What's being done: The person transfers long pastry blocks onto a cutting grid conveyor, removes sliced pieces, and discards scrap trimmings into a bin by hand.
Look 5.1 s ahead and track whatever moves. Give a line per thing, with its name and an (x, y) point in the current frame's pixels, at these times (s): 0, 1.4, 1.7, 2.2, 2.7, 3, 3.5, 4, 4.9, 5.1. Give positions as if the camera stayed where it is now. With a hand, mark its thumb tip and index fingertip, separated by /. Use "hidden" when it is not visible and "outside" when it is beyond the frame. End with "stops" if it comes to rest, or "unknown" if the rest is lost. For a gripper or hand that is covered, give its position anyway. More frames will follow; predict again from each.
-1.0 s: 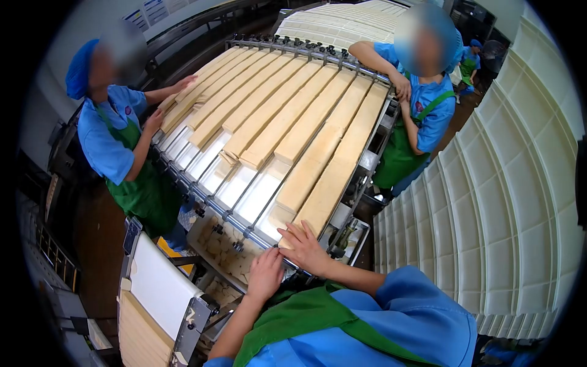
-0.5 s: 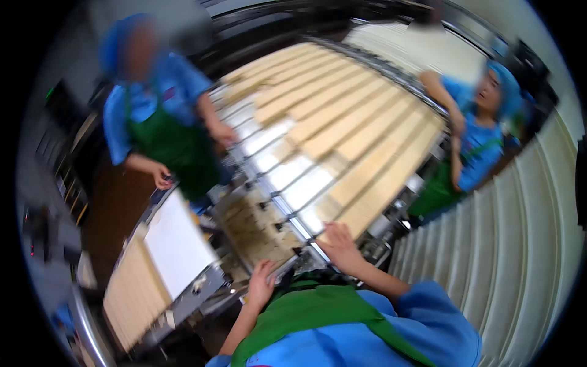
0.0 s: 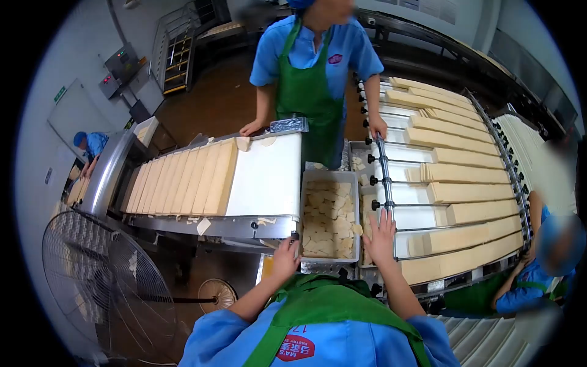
long pastry block: (221, 176) (220, 166) (223, 168) (252, 168) (297, 180) (362, 202) (403, 215) (422, 214) (449, 216) (449, 216)
long pastry block: (194, 180) (194, 180) (194, 180) (194, 180) (194, 180) (194, 180) (194, 180) (194, 180) (194, 180) (228, 180)
left hand: (301, 257)/(301, 244) (231, 203)/(216, 200) (231, 202)/(217, 199) (237, 207)/(227, 189) (263, 201)/(258, 177) (320, 209)/(317, 180) (373, 210)/(376, 189) (380, 218)/(389, 194) (249, 214)/(241, 206) (224, 217)/(208, 213)
right hand: (365, 237)/(371, 218) (256, 167)/(254, 153) (234, 146)/(232, 135) (269, 148)/(276, 136) (322, 192)/(336, 168) (395, 213)/(414, 191) (439, 203)/(450, 208) (387, 214)/(408, 202) (407, 186)/(422, 174) (343, 180)/(348, 161)

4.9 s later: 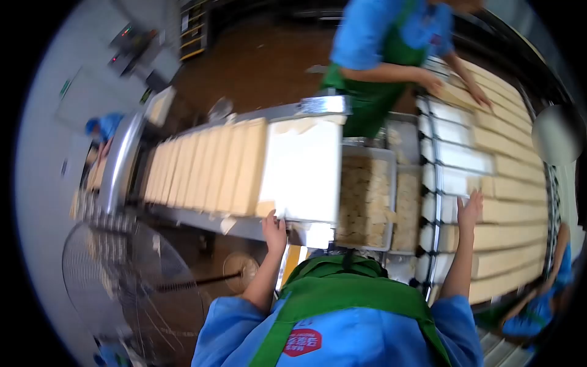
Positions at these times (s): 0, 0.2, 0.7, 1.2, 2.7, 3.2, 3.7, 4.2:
long pastry block: (250, 167) (255, 168) (265, 166) (279, 169) (449, 152) (478, 160) stops
bunch of sliced pastry pieces: (479, 186) (479, 186) (479, 186) (479, 186) (479, 186) (479, 186) (491, 188) (489, 184)
pastry end scrap: hidden hidden hidden hidden (432, 136) (434, 149) hidden hidden
left hand: (281, 221)/(272, 210) (251, 218)/(233, 214) (260, 208)/(242, 200) (263, 211)/(246, 192) (428, 130)/(435, 121) (427, 148)/(431, 129) (359, 209)/(358, 194) (334, 236)/(333, 224)
right hand: (459, 200)/(476, 189) (393, 187)/(402, 165) (266, 143)/(265, 127) (280, 134)/(284, 119) (471, 151)/(487, 155) (445, 152)/(463, 144) (478, 186)/(483, 183) (488, 189)/(502, 177)

